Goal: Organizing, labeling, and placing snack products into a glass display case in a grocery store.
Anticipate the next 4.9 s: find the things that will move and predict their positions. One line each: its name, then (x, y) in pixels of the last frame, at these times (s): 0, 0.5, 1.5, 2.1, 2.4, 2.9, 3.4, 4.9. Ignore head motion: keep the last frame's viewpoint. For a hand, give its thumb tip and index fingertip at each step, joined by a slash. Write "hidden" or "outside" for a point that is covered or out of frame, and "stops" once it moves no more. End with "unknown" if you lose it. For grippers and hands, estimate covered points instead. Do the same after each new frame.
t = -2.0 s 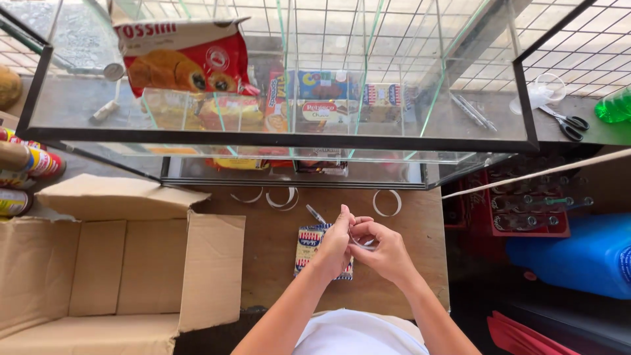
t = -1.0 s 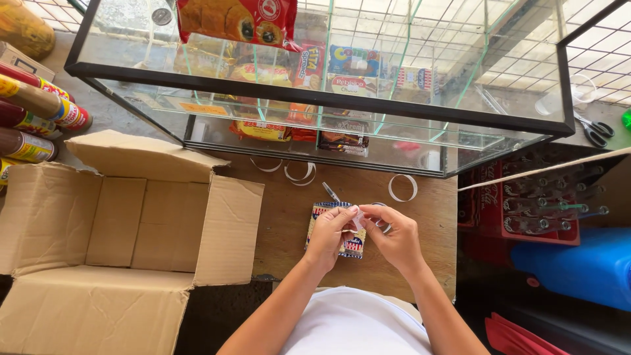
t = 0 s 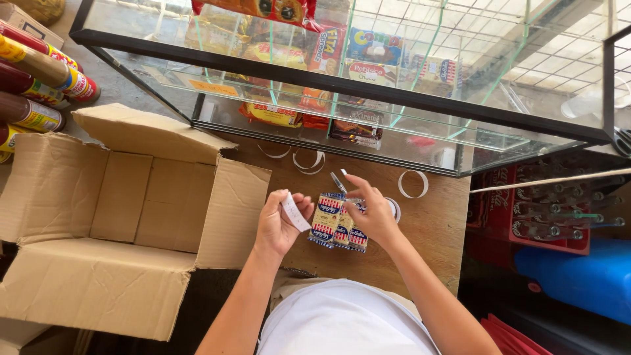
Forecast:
white price label strip: (295, 212) (297, 239) (300, 222) hidden hidden hidden hidden hidden
SkyFlakes cracker packet: (326, 219) (325, 218) (340, 201) (351, 205) (359, 208) (361, 209) (361, 206) (432, 82)
left hand: (286, 191)/(288, 194) (296, 212)/(301, 210) (311, 199)/(311, 190) (350, 210)/(350, 197) (355, 214)/(357, 201) (359, 214)/(360, 202) (361, 209)/(361, 199) (415, 95)/(419, 96)
right hand: (346, 204)/(348, 175) (323, 222)/(325, 178) (361, 203)/(369, 174) (390, 201)/(386, 197) (373, 212)/(373, 210) (368, 210)/(369, 209) (367, 207)/(368, 202) (445, 92)/(451, 87)

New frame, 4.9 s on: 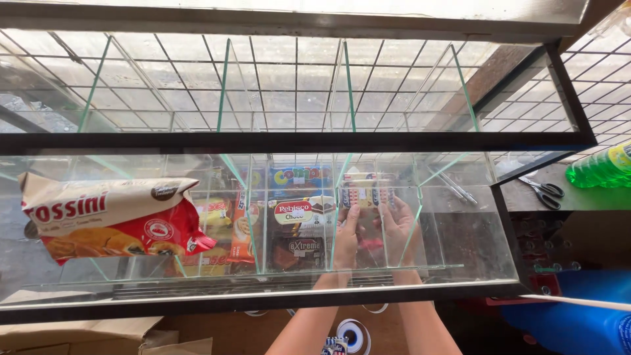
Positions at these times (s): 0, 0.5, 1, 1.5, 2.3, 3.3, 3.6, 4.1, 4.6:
white price label strip: hidden hidden hidden (352, 334) outside outside outside outside outside
SkyFlakes cracker packet: (367, 196) (368, 180) (370, 186) stops
SkyFlakes cracker packet: (334, 347) (334, 347) (334, 347) (334, 347) (334, 347) (334, 347) (330, 344) (339, 337) (329, 326)
left hand: (355, 208)/(360, 206) (352, 196)/(358, 200) (361, 230)/(371, 228) (345, 307)/(367, 302) (330, 354)/outside outside outside/(295, 354) outside outside/(322, 353)
right hand: (382, 205)/(387, 195) (380, 192)/(387, 189) (383, 230)/(389, 222) (358, 344)/(358, 323) outside outside/(322, 333) (333, 351)/(322, 329) (337, 348)/(334, 321) outside

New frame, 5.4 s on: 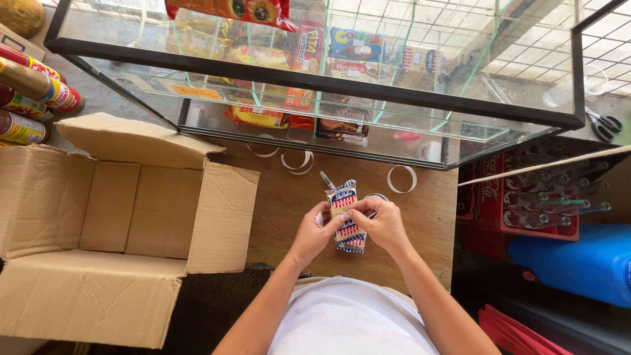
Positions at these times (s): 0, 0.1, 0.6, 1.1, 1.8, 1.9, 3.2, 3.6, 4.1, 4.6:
white price label strip: (319, 218) (320, 218) (324, 219) (320, 216) (339, 184) (345, 179) (348, 194) (352, 201) (347, 208) (353, 223)
SkyFlakes cracker packet: (345, 213) (345, 213) (346, 212) (346, 210) (375, 168) (381, 161) (419, 60) stops
left hand: (343, 215)/(343, 207) (343, 215)/(344, 205) (345, 214)/(345, 206) (340, 211)/(344, 206) (360, 177)/(357, 177) (366, 171)/(364, 172) (362, 192)/(371, 193) (355, 180)/(370, 183) (342, 177)/(365, 178) (341, 204)/(359, 209)
right hand: (351, 212)/(350, 208) (350, 212)/(350, 207) (350, 211)/(355, 204) (354, 210)/(356, 198) (384, 192)/(382, 185) (391, 182)/(389, 177) (422, 77)/(422, 79) (419, 96)/(416, 100) (368, 193)/(367, 189) (358, 218)/(355, 211)

